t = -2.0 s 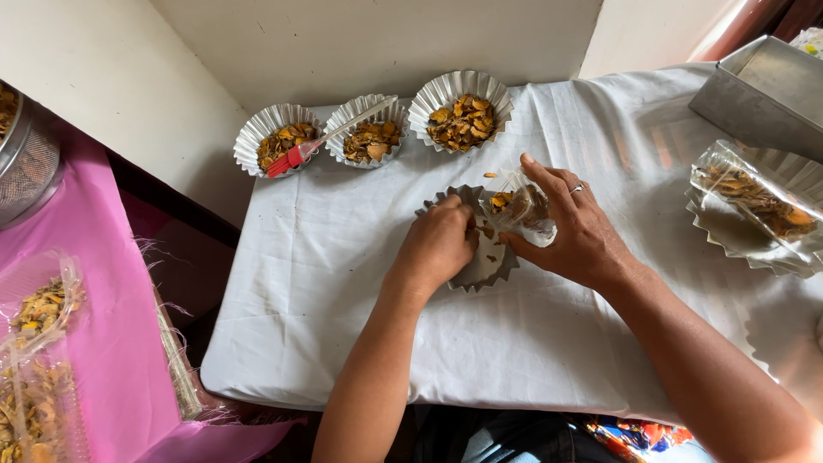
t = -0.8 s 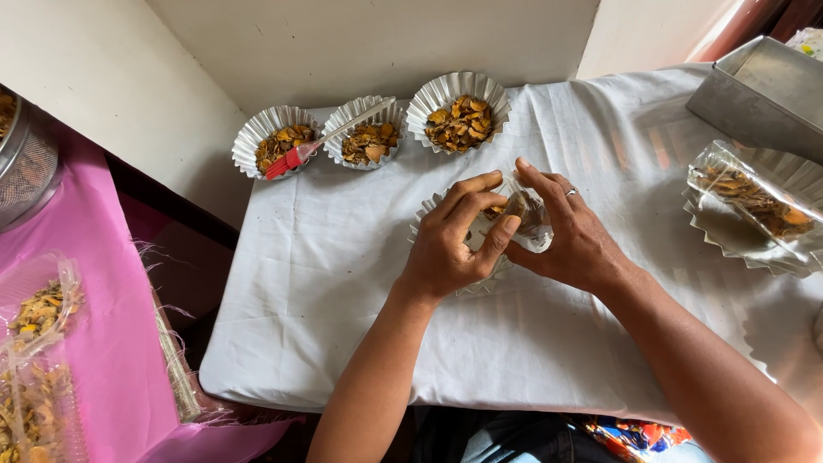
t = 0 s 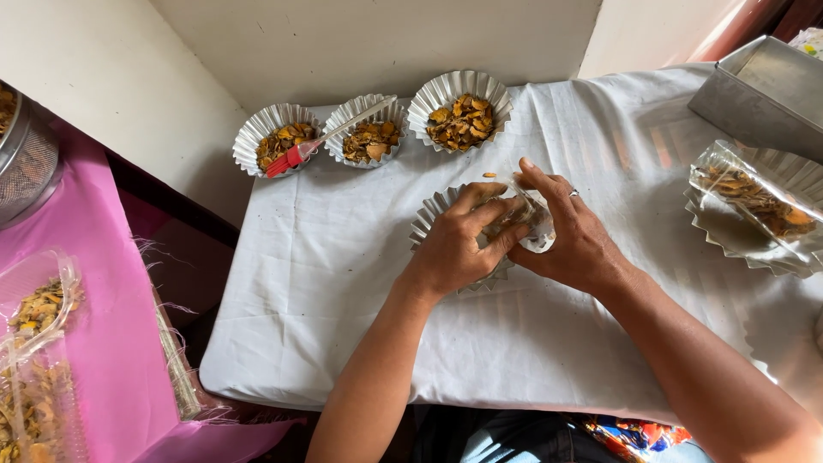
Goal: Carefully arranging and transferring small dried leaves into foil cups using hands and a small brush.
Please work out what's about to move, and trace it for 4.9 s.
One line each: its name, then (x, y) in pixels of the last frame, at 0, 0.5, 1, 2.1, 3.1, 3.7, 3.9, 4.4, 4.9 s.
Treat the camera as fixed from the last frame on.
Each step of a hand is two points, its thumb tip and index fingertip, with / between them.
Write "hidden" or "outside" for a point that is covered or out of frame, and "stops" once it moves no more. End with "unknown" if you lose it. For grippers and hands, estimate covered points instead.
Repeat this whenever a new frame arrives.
left hand: (526, 230)/(521, 206) (528, 231)/(517, 192) (529, 234)/(523, 195) (530, 240)/(512, 220) (529, 239)/(525, 216) (491, 202)/(488, 204) (486, 197)/(488, 196) (482, 259)/(480, 227) (455, 243)/(462, 245)
right hand: (507, 245)/(524, 159) (511, 243)/(529, 166) (512, 245)/(528, 174) stops

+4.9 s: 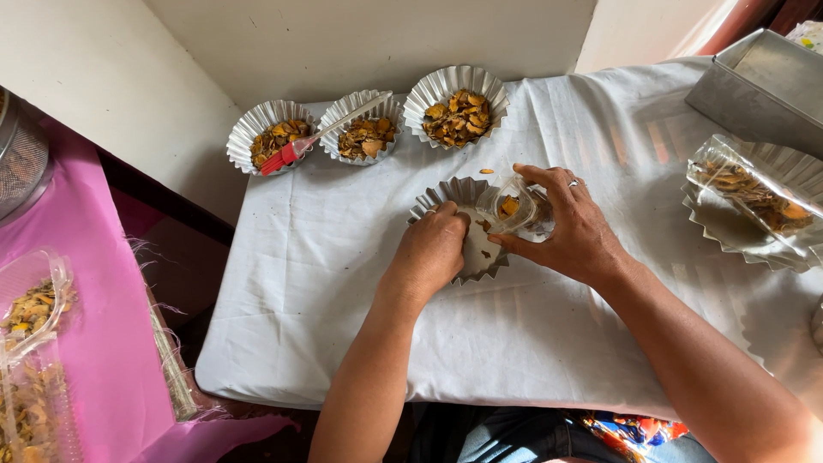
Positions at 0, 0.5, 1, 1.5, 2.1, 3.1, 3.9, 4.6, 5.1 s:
left hand: (452, 240)/(459, 242) (463, 193)/(468, 189) (492, 200)/(492, 195) (496, 206)/(500, 205) (478, 258)/(473, 226) (454, 219)/(461, 215) (500, 203)/(494, 200) (464, 231)/(473, 218) (486, 244)/(482, 237)
right hand: (502, 244)/(521, 169) (498, 246)/(515, 173) (494, 249)/(509, 179) (496, 249)/(510, 179) (499, 247)/(518, 173) (497, 249)/(514, 175) (496, 250)/(508, 180) (500, 243)/(520, 168) (499, 245)/(518, 169)

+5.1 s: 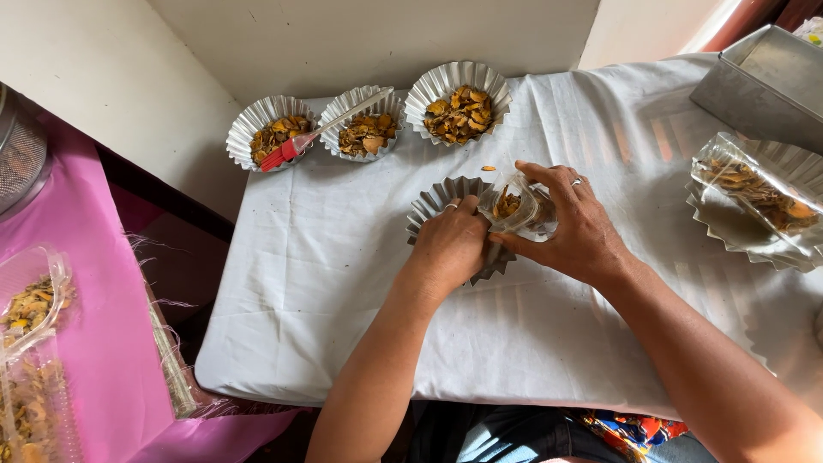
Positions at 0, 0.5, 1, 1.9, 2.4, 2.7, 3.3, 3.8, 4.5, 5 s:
left hand: (488, 241)/(484, 235) (473, 238)/(476, 238) (488, 198)/(495, 180) (478, 229)/(472, 234) (480, 241)/(470, 253) (484, 244)/(476, 257) (464, 244)/(466, 225) (455, 244)/(463, 235) (459, 219)/(468, 208) (481, 206)/(488, 201)

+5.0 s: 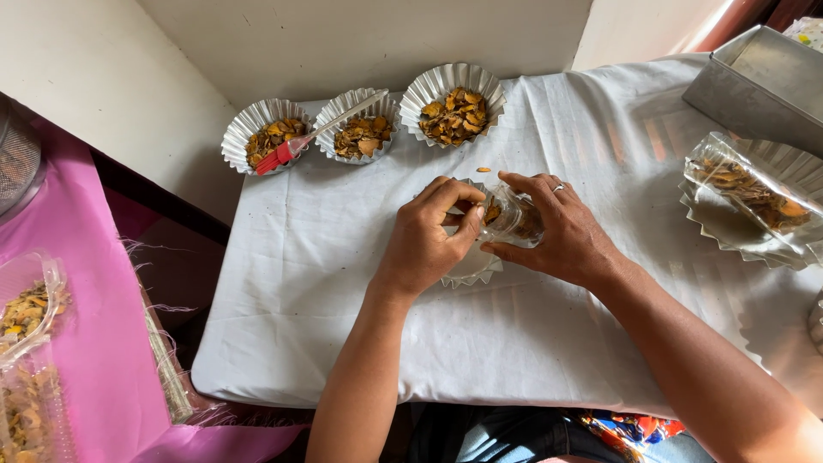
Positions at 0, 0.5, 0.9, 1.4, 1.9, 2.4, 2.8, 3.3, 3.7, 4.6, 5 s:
left hand: (477, 207)/(483, 202) (481, 205)/(490, 201) (475, 199)/(480, 194) (479, 252)/(475, 236) (454, 240)/(461, 239) (452, 201)/(460, 197) (489, 214)/(496, 212) (486, 210)/(494, 206) (455, 207)/(455, 206) (458, 245)/(460, 233) (442, 246)/(451, 243)

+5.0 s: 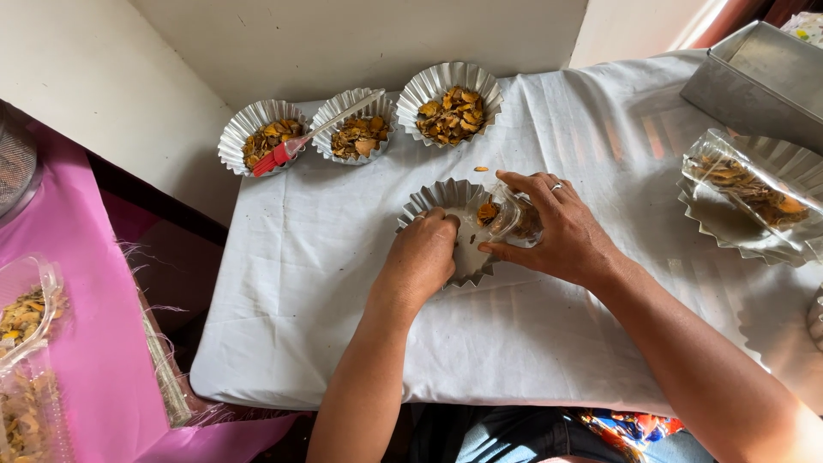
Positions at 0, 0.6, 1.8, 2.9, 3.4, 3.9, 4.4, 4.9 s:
left hand: (440, 246)/(449, 243) (470, 206)/(473, 202) (445, 196)/(448, 187) (465, 240)/(476, 232) (464, 242)/(474, 240) (460, 183)/(460, 182) (509, 220)/(489, 197) (498, 227)/(498, 192)
right hand: (487, 252)/(499, 175) (487, 253)/(497, 177) (490, 248)/(505, 170) (491, 242)/(509, 163) (491, 243)/(508, 167) (489, 246)/(504, 170) (491, 246)/(510, 168) (505, 235)/(516, 162)

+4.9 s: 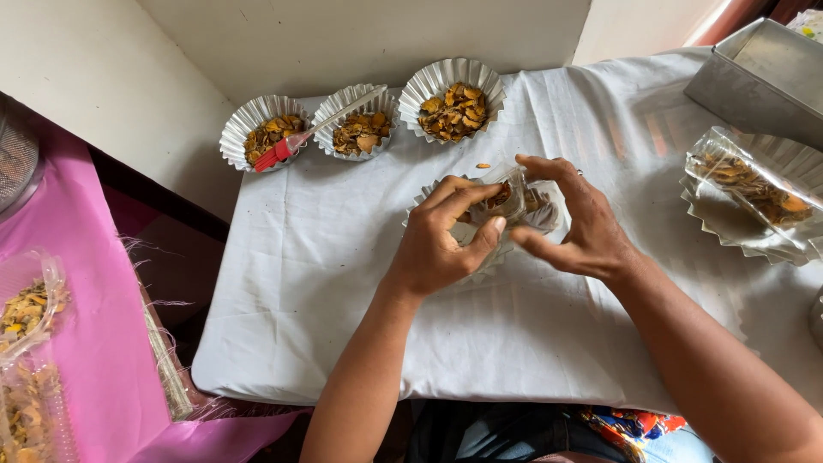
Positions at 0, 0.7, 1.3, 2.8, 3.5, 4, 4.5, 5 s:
clear plastic pouch of dried leaves: (518, 201) (520, 209) (525, 212) (526, 214) (518, 221) stops
left hand: (503, 223)/(503, 188) (517, 231)/(519, 192) (527, 238)/(523, 194) (520, 232)/(505, 207) (508, 210)/(509, 209) (502, 207)/(500, 216) (503, 208)/(500, 214) (520, 224)/(501, 210)
right hand: (510, 232)/(521, 158) (535, 180)/(518, 188) (540, 179)/(521, 188) (535, 186)/(528, 197) (529, 195)/(522, 203) (519, 199)/(514, 200) (525, 196)/(520, 200) (529, 192)/(523, 200)

